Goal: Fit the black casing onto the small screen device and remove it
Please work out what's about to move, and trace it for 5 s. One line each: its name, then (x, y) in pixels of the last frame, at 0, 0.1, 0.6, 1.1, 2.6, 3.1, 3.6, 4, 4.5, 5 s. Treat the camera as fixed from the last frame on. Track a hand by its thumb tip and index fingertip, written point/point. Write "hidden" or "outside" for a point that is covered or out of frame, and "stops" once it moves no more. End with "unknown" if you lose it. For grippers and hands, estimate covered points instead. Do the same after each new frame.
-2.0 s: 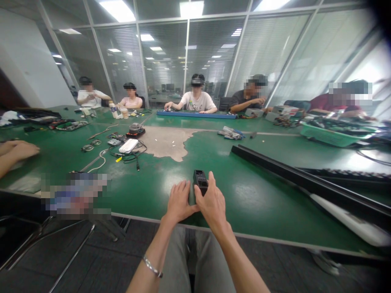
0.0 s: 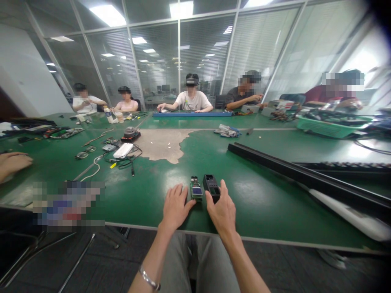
black plastic casing: (211, 187) (211, 187) (212, 189) (213, 186) (195, 188) (198, 182) (214, 189) (213, 189) (211, 188) (201, 181)
right hand: (209, 192)/(223, 180) (209, 192)/(224, 181) (208, 195)/(225, 182) (211, 190)/(224, 179) (191, 193)/(206, 178) (196, 186)/(210, 173) (212, 194)/(226, 182) (208, 196)/(224, 183) (209, 196)/(220, 182) (199, 184)/(211, 170)

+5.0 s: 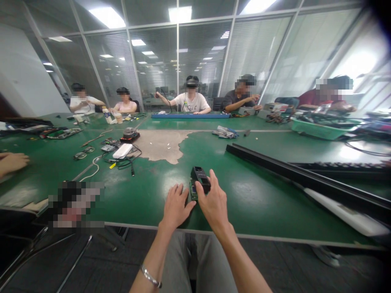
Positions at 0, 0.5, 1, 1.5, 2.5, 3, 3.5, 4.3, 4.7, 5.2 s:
black plastic casing: (201, 180) (195, 186) (195, 186) (208, 176) (211, 186) (210, 187) (202, 181) (194, 186) stops
left hand: (194, 202)/(190, 189) (190, 202)/(187, 185) (184, 200)/(184, 184) (189, 204)/(188, 186) (197, 201)/(188, 188) (196, 201)/(189, 188) (186, 199)/(185, 185) (181, 199)/(183, 182) stops
right hand: (200, 183)/(211, 170) (193, 190)/(203, 177) (191, 192)/(203, 178) (206, 181)/(220, 168) (207, 194)/(224, 180) (208, 194)/(217, 181) (199, 185)/(211, 171) (192, 190)/(202, 175) stops

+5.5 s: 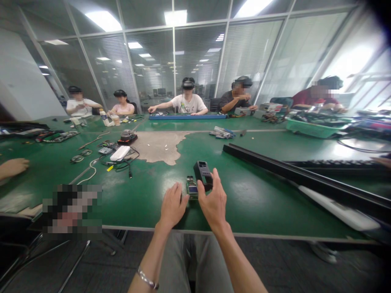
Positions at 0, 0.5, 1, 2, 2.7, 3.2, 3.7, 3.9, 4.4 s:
black plastic casing: (203, 175) (207, 186) (207, 185) (208, 187) (190, 182) (191, 187) (191, 186) (192, 185) (210, 184)
right hand: (200, 183)/(214, 169) (205, 191)/(217, 179) (204, 192)/(215, 180) (207, 191)/(217, 179) (189, 187)/(197, 173) (189, 192)/(199, 178) (189, 193)/(200, 179) (190, 191)/(201, 177) (208, 189)/(220, 177)

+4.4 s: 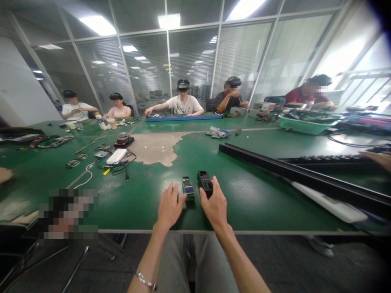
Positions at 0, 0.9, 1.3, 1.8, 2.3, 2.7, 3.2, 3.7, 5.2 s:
black plastic casing: (205, 184) (203, 185) (203, 186) (190, 181) (186, 185) (186, 187) (187, 185) (203, 184) (187, 181)
left hand: (185, 196)/(178, 185) (186, 196)/(179, 186) (186, 196)/(182, 190) (178, 191)/(172, 182) (178, 191)/(171, 181) (179, 192)/(171, 181) (179, 192)/(172, 182) (189, 200)/(178, 185) (176, 193)/(177, 192)
right hand: (204, 189)/(214, 176) (201, 192)/(213, 179) (201, 192)/(212, 180) (188, 184)/(201, 170) (185, 190)/(195, 176) (184, 195)/(195, 180) (185, 191)/(197, 177) (201, 189)/(211, 179) (185, 186)/(196, 173)

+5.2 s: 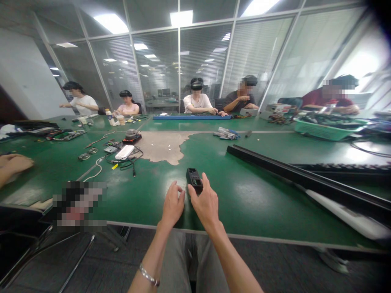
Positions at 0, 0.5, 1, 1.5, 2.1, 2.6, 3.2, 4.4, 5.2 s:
black plastic casing: (194, 181) (192, 187) (192, 187) (194, 183) (208, 185) (207, 187) (208, 188) (193, 186) (193, 186)
left hand: (183, 192)/(184, 191) (180, 191)/(182, 187) (183, 193)/(182, 184) (181, 193)/(181, 183) (192, 195)/(185, 185) (193, 195)/(189, 186) (190, 193)/(185, 185) (182, 189)/(177, 181) (184, 190)/(179, 180)
right hand: (192, 185)/(204, 173) (191, 193)/(202, 180) (190, 193)/(201, 179) (191, 188)/(204, 176) (205, 191)/(219, 181) (204, 193)/(217, 181) (206, 194)/(220, 182) (190, 190)/(204, 176) (190, 191)/(203, 179)

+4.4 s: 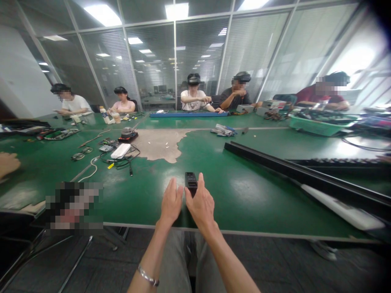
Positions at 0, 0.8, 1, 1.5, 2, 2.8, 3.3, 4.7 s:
black plastic casing: (191, 184) (191, 184) (192, 179) (207, 184) (206, 184) (199, 179) (192, 181) (203, 173)
left hand: (181, 188)/(176, 179) (183, 189)/(177, 179) (182, 188)/(177, 179) (190, 194)/(181, 182) (190, 193)/(182, 183) (186, 190)/(180, 181) (184, 189)/(178, 179) (190, 194)/(180, 180)
right hand: (189, 189)/(202, 174) (189, 190)/(202, 177) (190, 184)/(204, 171) (204, 189)/(219, 178) (203, 191)/(218, 179) (198, 185)/(214, 171) (190, 185)/(203, 171) (201, 180)/(217, 167)

